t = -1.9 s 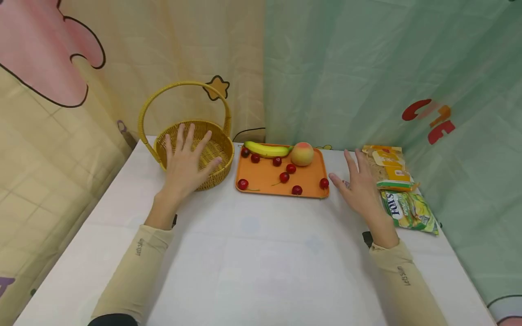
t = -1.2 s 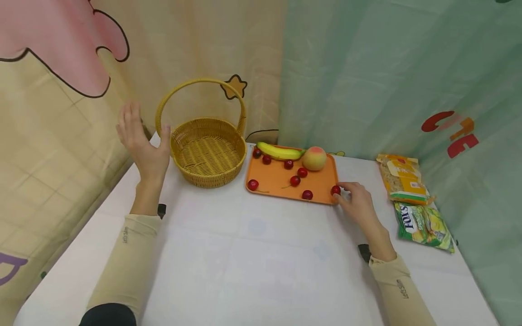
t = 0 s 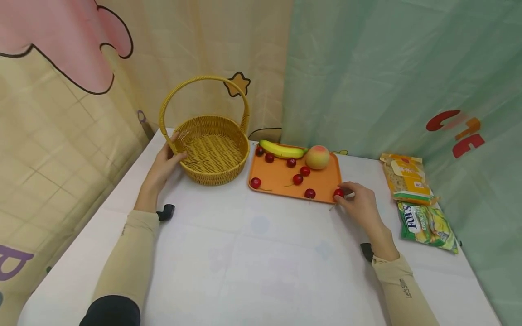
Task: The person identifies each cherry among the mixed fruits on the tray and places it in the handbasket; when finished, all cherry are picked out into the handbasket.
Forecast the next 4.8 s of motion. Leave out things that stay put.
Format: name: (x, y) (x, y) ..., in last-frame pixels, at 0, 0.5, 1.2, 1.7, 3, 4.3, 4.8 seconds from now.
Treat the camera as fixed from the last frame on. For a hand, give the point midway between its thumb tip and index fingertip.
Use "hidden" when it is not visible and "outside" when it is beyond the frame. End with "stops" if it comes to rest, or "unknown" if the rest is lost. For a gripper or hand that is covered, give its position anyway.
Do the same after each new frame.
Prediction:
red cherry: (338, 193) (338, 193) (338, 192) (326, 182) (234, 164) (208, 170) (208, 170)
right hand: (336, 194) (337, 193) (337, 194) (323, 182) (233, 147) (291, 182) (287, 184)

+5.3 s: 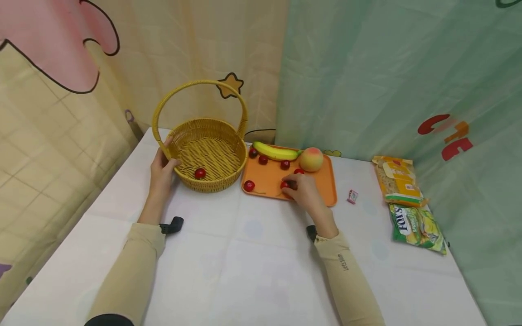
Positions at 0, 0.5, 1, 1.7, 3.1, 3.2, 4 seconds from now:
red cherry: (285, 186) (284, 185) (283, 185) (252, 153) (215, 160) stops
red cherry: (249, 186) (249, 186) (249, 186) (249, 186) (249, 185) (250, 185) (258, 169)
right hand: (281, 186) (280, 186) (280, 185) (248, 153) (246, 183) (246, 185) (254, 168)

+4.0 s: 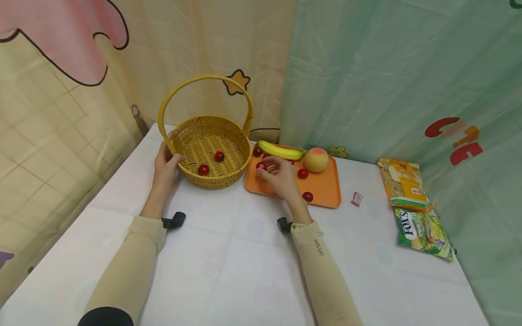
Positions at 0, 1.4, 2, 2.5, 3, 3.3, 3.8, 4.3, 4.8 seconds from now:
red cherry: (262, 168) (209, 174) stops
red cherry: (267, 158) (267, 158) (267, 158) (267, 158) (267, 158) (264, 160) (254, 166) (252, 176) (253, 175)
right hand: (258, 166) (269, 157) (270, 160) (267, 165) (267, 164) (260, 166) (250, 169) (250, 176) (251, 175)

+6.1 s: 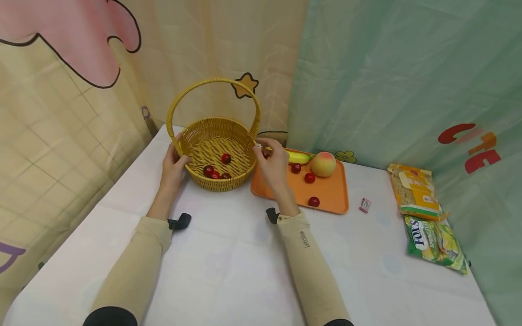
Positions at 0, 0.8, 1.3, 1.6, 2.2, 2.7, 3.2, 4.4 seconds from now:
dark red cherry: (265, 153) (263, 157) (263, 158) (263, 159) (263, 162) (267, 158) (270, 145) (229, 167)
right hand: (253, 144) (257, 154) (257, 157) (259, 159) (258, 163) (262, 155) (267, 142) (248, 145)

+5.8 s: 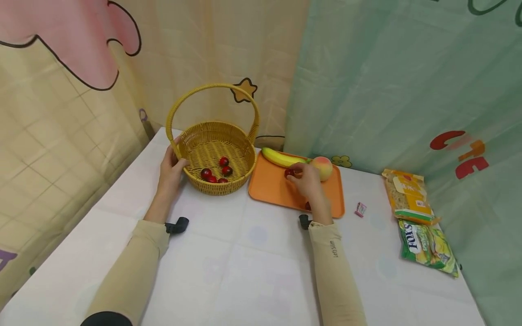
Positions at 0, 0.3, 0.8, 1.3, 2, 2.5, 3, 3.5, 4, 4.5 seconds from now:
red cherry: (290, 173) (284, 177) (280, 179) (269, 166) (244, 164) (225, 175) stops
right hand: (287, 173) (280, 177) (276, 178) (264, 165) (239, 164) (247, 159) (256, 157) (283, 162) (308, 175) (304, 187)

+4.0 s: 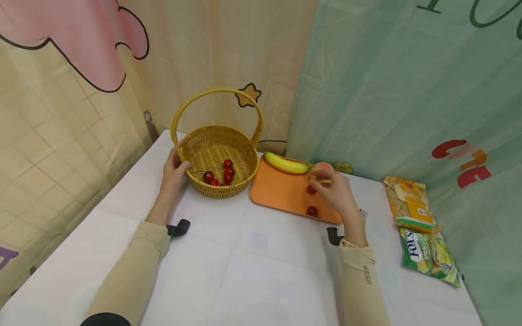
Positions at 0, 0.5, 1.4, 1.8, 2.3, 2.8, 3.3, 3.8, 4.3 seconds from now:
red cherry: (312, 189) (307, 189) (282, 195) (279, 198) (272, 184) (256, 144) (220, 171) stops
right hand: (309, 180) (306, 192) (275, 198) (273, 199) (269, 184) (252, 146) (234, 142) (271, 163) (296, 180)

